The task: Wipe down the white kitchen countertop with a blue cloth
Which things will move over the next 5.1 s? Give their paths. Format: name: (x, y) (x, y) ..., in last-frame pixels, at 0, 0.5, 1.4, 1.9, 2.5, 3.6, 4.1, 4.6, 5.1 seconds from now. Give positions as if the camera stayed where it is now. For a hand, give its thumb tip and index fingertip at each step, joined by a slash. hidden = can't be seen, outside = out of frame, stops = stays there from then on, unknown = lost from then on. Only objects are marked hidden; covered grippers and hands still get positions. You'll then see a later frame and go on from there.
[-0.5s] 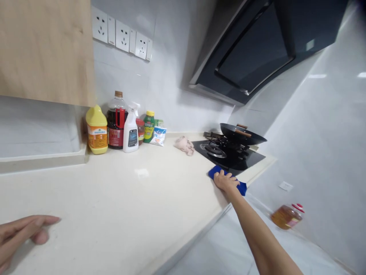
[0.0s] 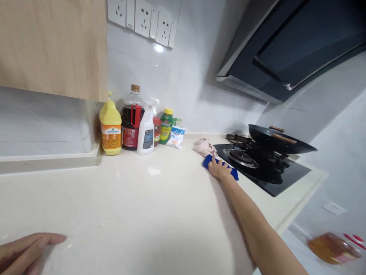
blue cloth: (221, 167) (204, 165) outside outside (134, 271) hidden hidden hidden outside
right hand: (211, 163)/(213, 159) (194, 162)/(198, 159) outside outside/(158, 268) outside/(116, 247) unknown

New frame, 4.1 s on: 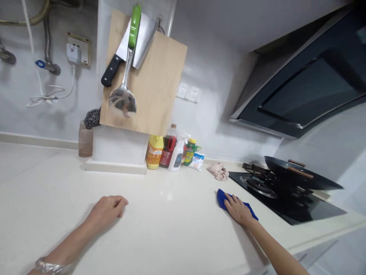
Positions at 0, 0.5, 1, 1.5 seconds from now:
left hand: (124, 201)/(126, 210) (121, 205)/(120, 218) (123, 207)/(125, 213) (123, 205)/(126, 211)

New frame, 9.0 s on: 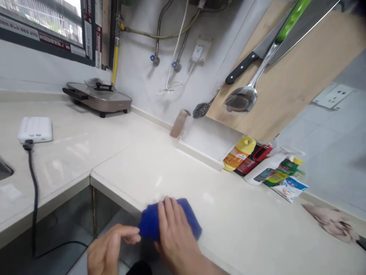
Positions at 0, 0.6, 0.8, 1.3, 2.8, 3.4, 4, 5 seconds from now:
blue cloth: (169, 220) (144, 171) (158, 158) (202, 171) (158, 216) (207, 207) (215, 217) (153, 203)
left hand: (111, 226)/(130, 225) (108, 168)/(122, 171) (124, 169)/(129, 172) (124, 166)/(129, 171) (134, 164)/(138, 168) (132, 164)/(136, 169) (134, 164)/(137, 169) (135, 164)/(139, 169)
right hand: (154, 235)/(159, 203) (130, 172)/(138, 158) (147, 156)/(154, 149) (194, 168)/(197, 164) (138, 225)/(144, 193) (209, 204)/(210, 198) (212, 227)/(206, 203) (130, 211)/(131, 197)

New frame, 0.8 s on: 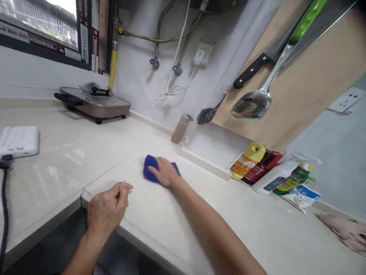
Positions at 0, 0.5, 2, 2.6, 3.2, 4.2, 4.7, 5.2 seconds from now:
blue cloth: (161, 169) (209, 182) (166, 248) (222, 232) (235, 246) (159, 232) (180, 244) outside
left hand: (123, 187)/(129, 189) (123, 184)/(129, 188) (134, 179)/(139, 183) (132, 180)/(137, 185) (134, 180)/(138, 186) (136, 180)/(140, 184) (131, 176)/(133, 179) (134, 176)/(136, 178)
right hand: (149, 167)/(155, 159) (201, 179)/(203, 173) (141, 260)/(147, 218) (226, 230)/(224, 218) (232, 260)/(220, 227) (130, 245)/(132, 224) (148, 257)/(154, 222) outside

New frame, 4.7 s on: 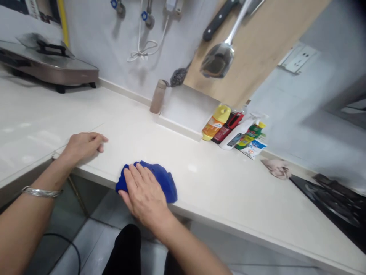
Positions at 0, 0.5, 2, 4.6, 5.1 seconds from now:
blue cloth: (148, 181) (239, 214) (178, 142) (121, 108) (63, 104)
left hand: (101, 139)/(106, 143) (104, 138)/(108, 142) (102, 138)/(107, 146) (133, 110)/(129, 107) (84, 104)/(76, 100)
right hand: (121, 191)/(126, 170) (223, 217)/(219, 196) (163, 137)/(163, 133) unknown

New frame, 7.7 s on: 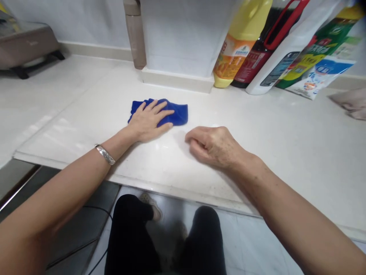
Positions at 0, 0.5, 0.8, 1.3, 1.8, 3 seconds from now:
blue cloth: (156, 114) (159, 113) (158, 113) (158, 112) (141, 94) (173, 130)
right hand: (194, 142)/(187, 143) (194, 142)/(187, 141) (195, 142)/(187, 140) (190, 141)/(184, 139) (202, 136)/(194, 136) (204, 125)/(194, 122)

